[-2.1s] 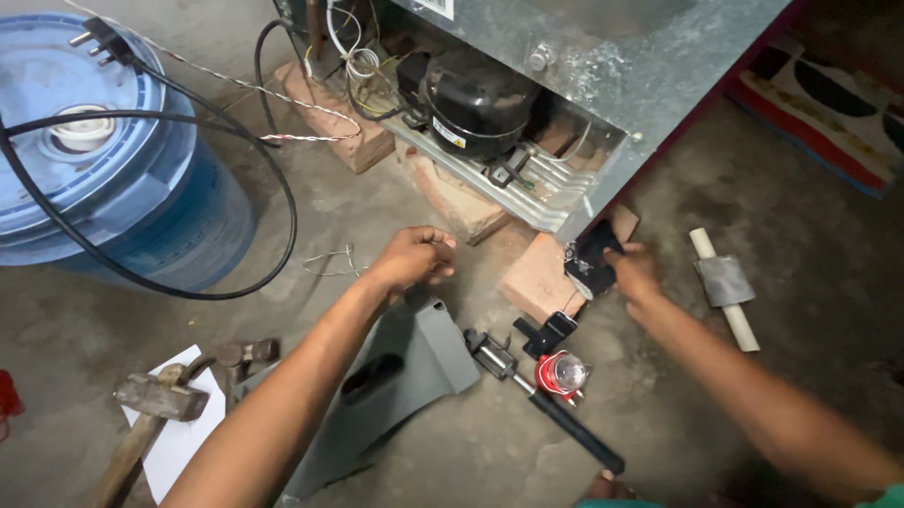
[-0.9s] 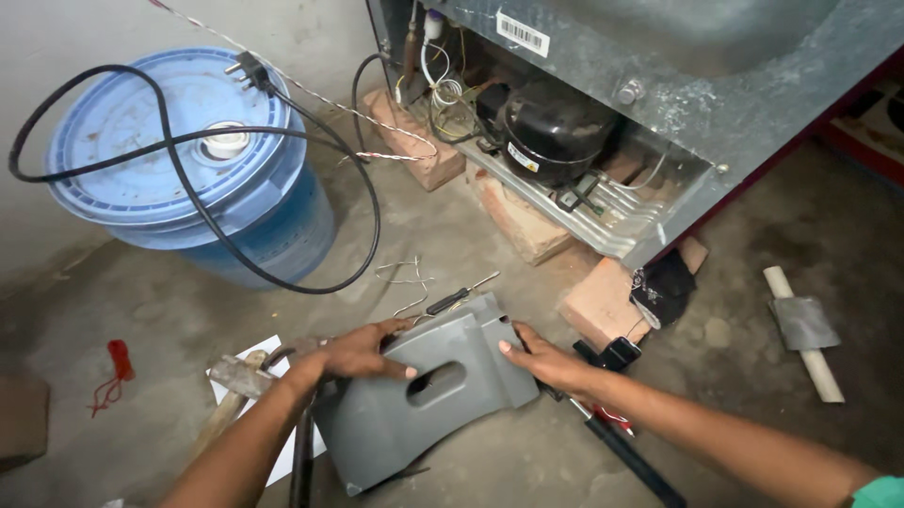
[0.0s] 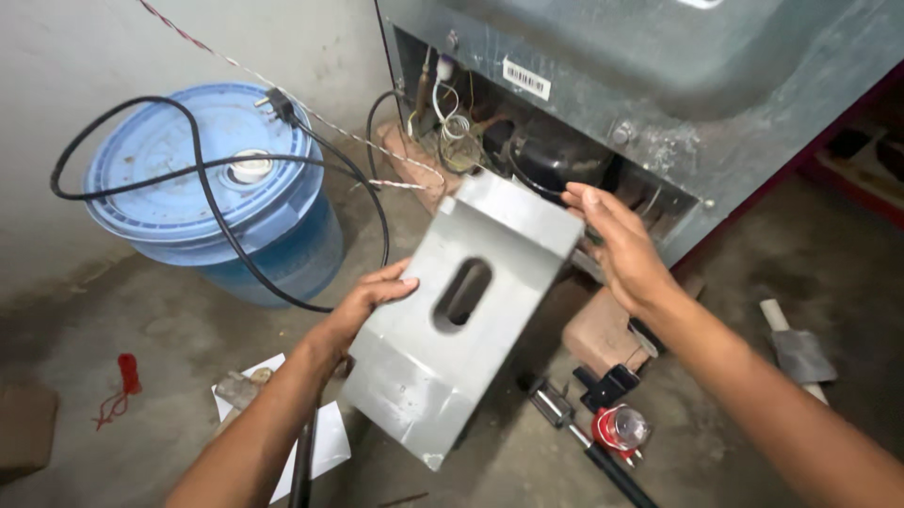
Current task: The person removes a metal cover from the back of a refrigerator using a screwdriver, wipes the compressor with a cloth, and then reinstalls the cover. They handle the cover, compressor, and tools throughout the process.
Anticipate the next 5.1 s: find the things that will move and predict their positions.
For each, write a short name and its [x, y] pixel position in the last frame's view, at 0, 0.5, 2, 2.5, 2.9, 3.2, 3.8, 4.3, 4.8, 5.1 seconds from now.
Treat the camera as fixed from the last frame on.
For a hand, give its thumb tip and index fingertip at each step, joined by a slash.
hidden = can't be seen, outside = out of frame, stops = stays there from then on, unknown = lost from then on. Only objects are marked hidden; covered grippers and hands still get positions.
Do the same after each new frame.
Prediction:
gray plastic tray cover: [459, 313] [452, 270] [412, 161] [456, 183] [458, 179] [462, 183] [462, 190] [466, 194] stops
left hand: [414, 285]/[432, 262] [390, 247]/[410, 216] [398, 256]/[395, 222] [132, 145]/[159, 115] [237, 160]/[294, 153] [246, 167]/[298, 154] [260, 174]/[305, 166] [266, 182]/[306, 168] [271, 191]/[307, 153] [277, 202]/[310, 177]
right hand: [589, 198]/[566, 191] [566, 158]/[528, 145] [561, 168]/[546, 141] [611, 160]/[603, 132] [632, 132]/[617, 107] [645, 126]/[620, 109] [671, 124]/[612, 106] [667, 148]/[619, 114] [680, 164]/[628, 157] [675, 159]/[622, 151]

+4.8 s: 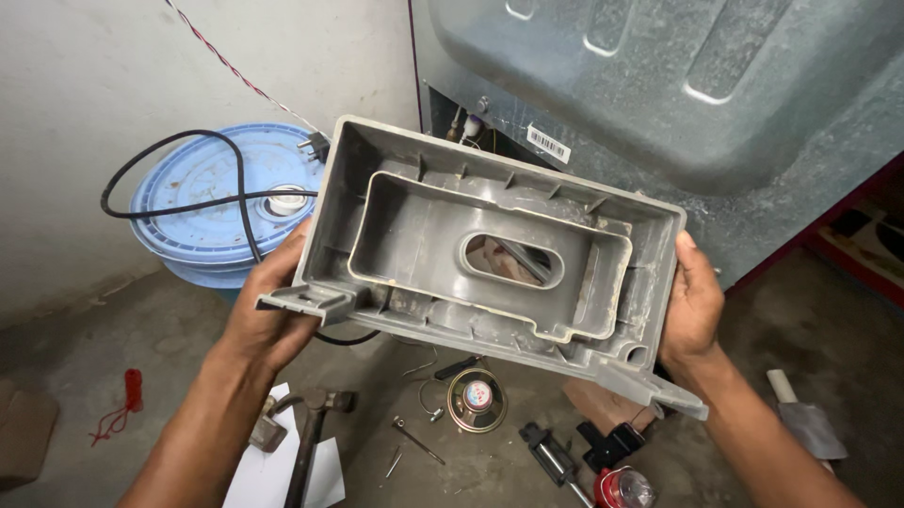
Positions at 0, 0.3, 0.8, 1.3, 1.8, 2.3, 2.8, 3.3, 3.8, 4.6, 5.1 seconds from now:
gray plastic tray cover: [492, 254] [490, 259] [488, 289] [488, 285] [489, 277] [490, 282] [485, 271] [477, 264] [493, 250] [524, 210] [530, 194]
left hand: [311, 233]/[345, 199] [312, 241]/[343, 219] [330, 264]/[352, 230] [329, 262]/[351, 229] [325, 264]/[354, 223] [314, 242]/[356, 237] [311, 230]/[357, 226] [330, 228]/[359, 224] [407, 223]/[362, 216] [455, 183]/[424, 167] [478, 172]/[459, 151]
right hand: [687, 239]/[639, 227] [684, 235]/[634, 222] [666, 260]/[636, 209] [663, 253]/[628, 209] [642, 251]/[603, 238] [621, 260]/[569, 278] [622, 271]/[568, 292] [612, 285]/[590, 279] [623, 276]/[599, 270] [634, 243]/[611, 239] [642, 232]/[621, 228]

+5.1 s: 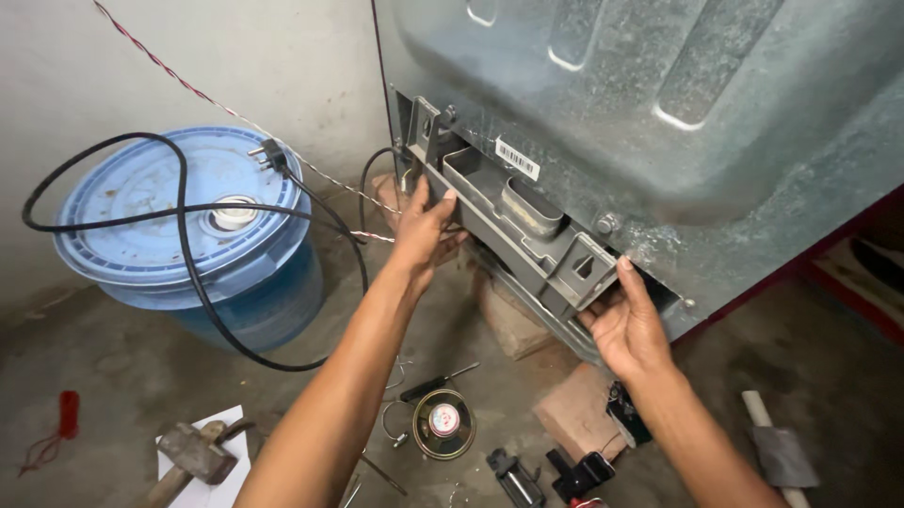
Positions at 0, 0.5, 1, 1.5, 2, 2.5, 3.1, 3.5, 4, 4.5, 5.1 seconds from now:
gray plastic tray cover: [508, 219] [513, 215] [513, 212] [524, 213] [527, 213] [522, 210] [522, 202] [526, 197] [531, 197] [529, 203] [538, 206]
black-handled screwdriver: [435, 382] [435, 382] [435, 382] [435, 382] [435, 382] [435, 382] [435, 382] [435, 382] [435, 382] [435, 382] [459, 375]
left hand: [453, 194]/[434, 170] [465, 185]/[446, 163] [466, 188]/[430, 181] [490, 190]/[450, 174] [498, 189]/[469, 166] [498, 188]/[471, 165] [546, 236]/[523, 199] [637, 261]/[604, 204] [635, 263]/[603, 211] [526, 281]/[523, 249] [451, 382]/[450, 376]
right hand: [624, 264]/[603, 257] [625, 260]/[599, 253] [619, 256]/[602, 245] [635, 257]/[612, 245] [627, 252]/[600, 244] [624, 257]/[603, 247] [625, 257]/[606, 247] [638, 264]/[620, 251] [632, 261]/[617, 255] [612, 289]/[624, 259] [614, 277]/[656, 215]

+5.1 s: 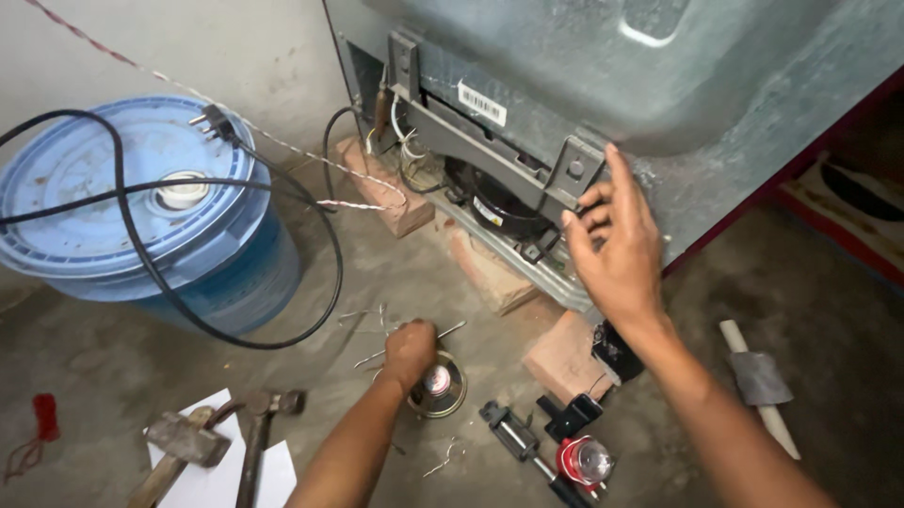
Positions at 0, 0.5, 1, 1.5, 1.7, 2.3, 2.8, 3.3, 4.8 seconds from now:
gray plastic tray cover: [487, 150] [485, 152] [473, 144] [467, 148] [468, 148] [465, 144] [488, 148] [490, 145] [502, 162]
black-handled screwdriver: [435, 337] [461, 267] [499, 131] [481, 156] [484, 146] [405, 128] [304, 57] [285, 25] [300, 66]
left hand: [429, 345]/[428, 339] [460, 282]/[453, 270] [514, 217]/[542, 157] [515, 225]/[535, 168] [517, 223]/[534, 168] [482, 184]/[483, 154] [371, 114]/[363, 85] [362, 94]/[366, 55] [376, 96]/[372, 96]
right hand: [571, 218]/[609, 147] [569, 216]/[611, 152] [576, 197]/[599, 154] [573, 197]/[597, 156] [568, 194]/[591, 166] [559, 191]/[569, 152] [423, 155]/[407, 80] [437, 115]/[405, 42] [436, 141]/[410, 124]

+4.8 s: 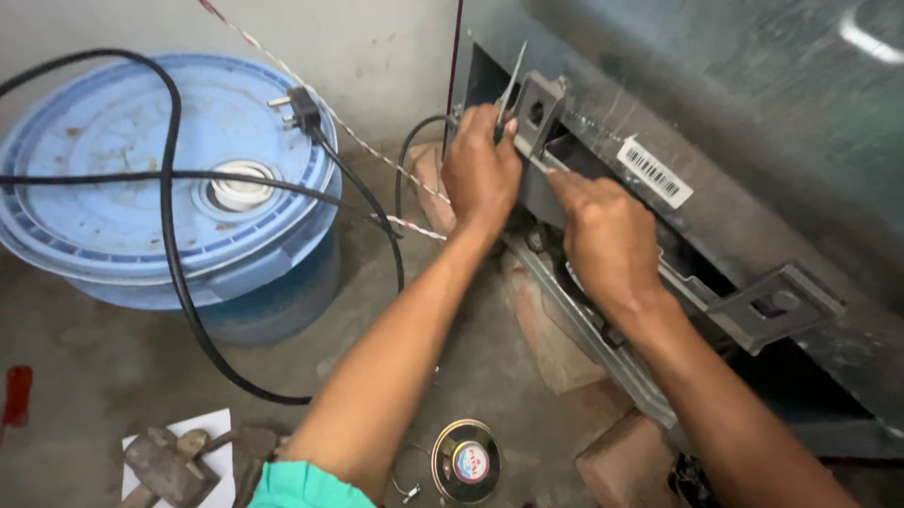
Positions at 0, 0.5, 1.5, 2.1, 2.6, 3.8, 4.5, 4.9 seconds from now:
gray plastic tray cover: [657, 254] [664, 260] [666, 242] [659, 240] [663, 254] [672, 275] stops
black-handled screwdriver: [504, 103] [525, 79] [509, 94] [530, 180] [596, 238] [552, 290] [526, 339] [538, 357]
left hand: [510, 123]/[504, 122] [525, 102]/[520, 96] [515, 131]/[512, 87] [524, 201]/[530, 189] [576, 262]/[591, 233] [548, 300]/[556, 283] [515, 346]/[525, 331] [537, 369]/[531, 350]
right hand: [581, 206]/[554, 175] [588, 187]/[565, 161] [583, 204]/[564, 158] [586, 282]/[608, 205] [620, 346]/[655, 272] [618, 347]/[633, 302] [586, 367]/[579, 350] [597, 361]/[590, 350]

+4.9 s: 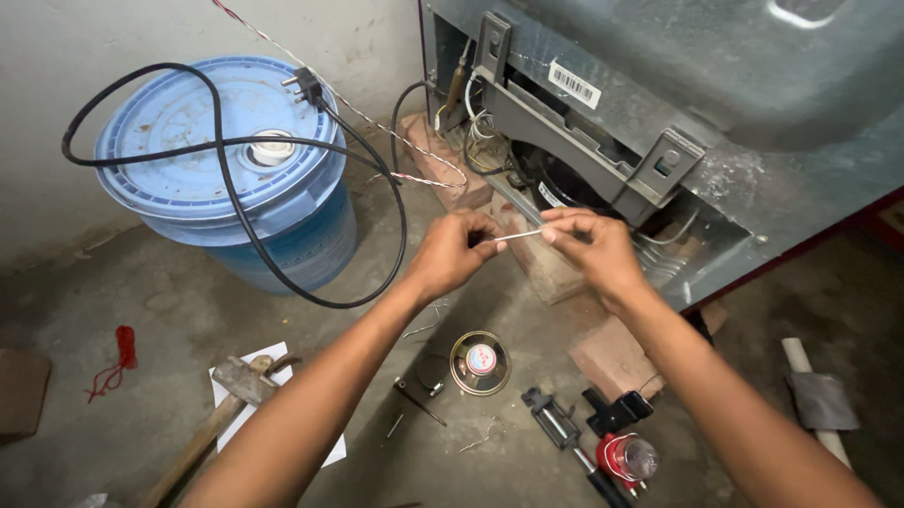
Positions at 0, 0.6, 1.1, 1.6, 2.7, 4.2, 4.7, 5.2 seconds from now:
black-handled screwdriver: [501, 238] [490, 225] [456, 204] [440, 166] [366, 146] [333, 192] [383, 244] [385, 292]
left hand: [501, 247]/[496, 236] [488, 235]/[483, 228] [465, 215]/[451, 203] [440, 182]/[430, 167] [351, 198]/[313, 164] [317, 212]/[312, 196] [370, 263]/[372, 257] [383, 306]/[376, 309]
right hand: [547, 234]/[543, 229] [537, 207]/[527, 195] [503, 170]/[489, 158] [489, 137]/[468, 120] [456, 84]/[422, 59] [434, 184]/[398, 167] [458, 223]/[421, 218] [433, 258]/[406, 261]

